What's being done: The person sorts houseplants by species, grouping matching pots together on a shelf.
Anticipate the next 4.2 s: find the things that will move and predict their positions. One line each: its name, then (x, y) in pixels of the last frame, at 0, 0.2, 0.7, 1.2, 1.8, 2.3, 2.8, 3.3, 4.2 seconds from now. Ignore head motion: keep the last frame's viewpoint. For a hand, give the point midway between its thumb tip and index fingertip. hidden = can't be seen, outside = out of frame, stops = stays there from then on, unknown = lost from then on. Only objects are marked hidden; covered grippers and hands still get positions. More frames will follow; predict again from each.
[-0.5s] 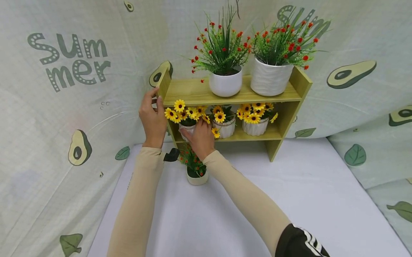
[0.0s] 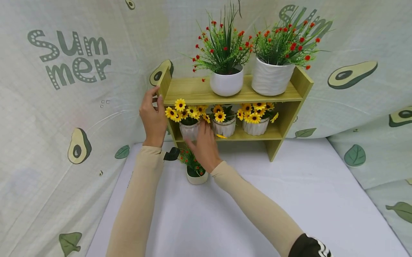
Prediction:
cream pot with orange-red flowers: (196, 170) (196, 170) (196, 170) (196, 170) (196, 167) (194, 165) (196, 166) (206, 176) (216, 175)
right hand: (193, 130) (195, 139) (219, 161) (209, 176) (197, 172) (194, 173) (197, 176) (209, 185) (219, 181)

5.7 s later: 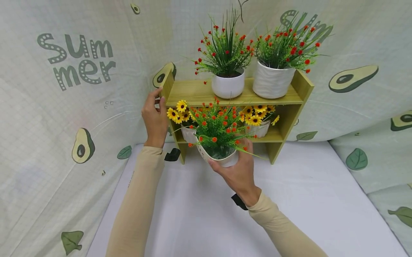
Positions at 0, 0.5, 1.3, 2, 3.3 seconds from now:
cream pot with orange-red flowers: (220, 143) (200, 116) (180, 86) (186, 76) (190, 76)
right hand: (219, 145) (202, 123) (183, 93) (187, 79) unknown

